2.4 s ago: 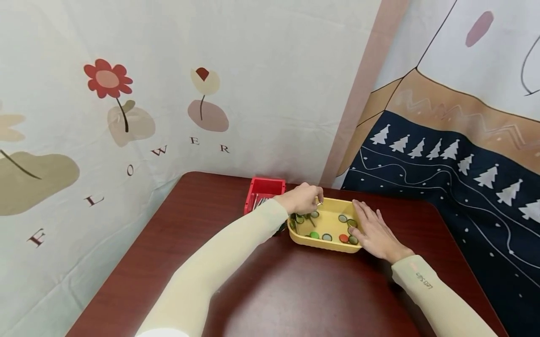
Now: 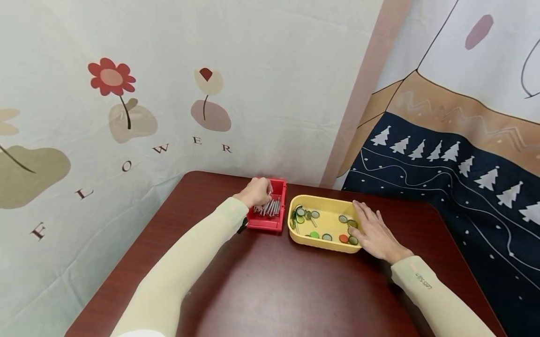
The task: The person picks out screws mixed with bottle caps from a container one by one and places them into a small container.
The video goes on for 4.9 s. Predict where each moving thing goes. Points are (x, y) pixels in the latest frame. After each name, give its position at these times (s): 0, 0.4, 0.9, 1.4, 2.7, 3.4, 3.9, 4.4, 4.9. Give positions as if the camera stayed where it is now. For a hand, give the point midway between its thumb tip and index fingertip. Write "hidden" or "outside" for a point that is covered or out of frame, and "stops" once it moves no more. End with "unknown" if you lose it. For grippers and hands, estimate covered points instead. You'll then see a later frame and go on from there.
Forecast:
silver metal screw: (313, 223) (313, 223) (313, 223) (313, 223) hidden hidden hidden (330, 214) (321, 206)
left hand: (263, 195) (264, 196) (264, 196) (276, 191) (309, 223) (307, 221) (317, 223) (323, 218) (318, 211)

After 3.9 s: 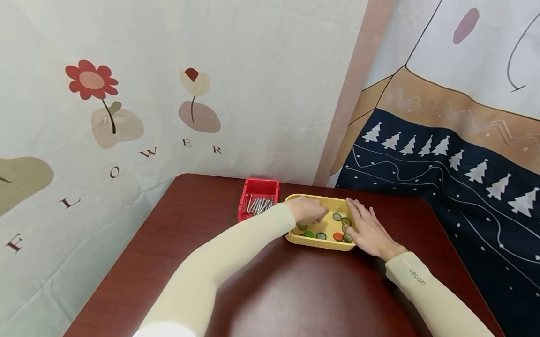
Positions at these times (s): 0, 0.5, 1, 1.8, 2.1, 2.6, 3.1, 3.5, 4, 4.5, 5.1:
silver metal screw: hidden (324, 213) (314, 205) (294, 199) (285, 196) (276, 191) (267, 194) (267, 202) hidden hidden hidden
left hand: (311, 223) (317, 217) (311, 211) (291, 198) (283, 196) (271, 192) (262, 194) (261, 198) (259, 196) (262, 194) (267, 193)

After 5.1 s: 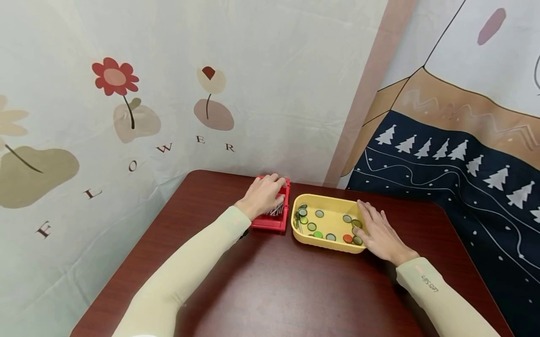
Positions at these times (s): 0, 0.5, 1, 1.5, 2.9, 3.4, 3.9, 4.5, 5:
silver metal screw: hidden hidden hidden hidden (320, 219) (317, 209) (309, 201) (288, 190) (278, 192)
left hand: (277, 191) (291, 203) (301, 227) (300, 227) (311, 218) (309, 210) (304, 202) (282, 191) (272, 192)

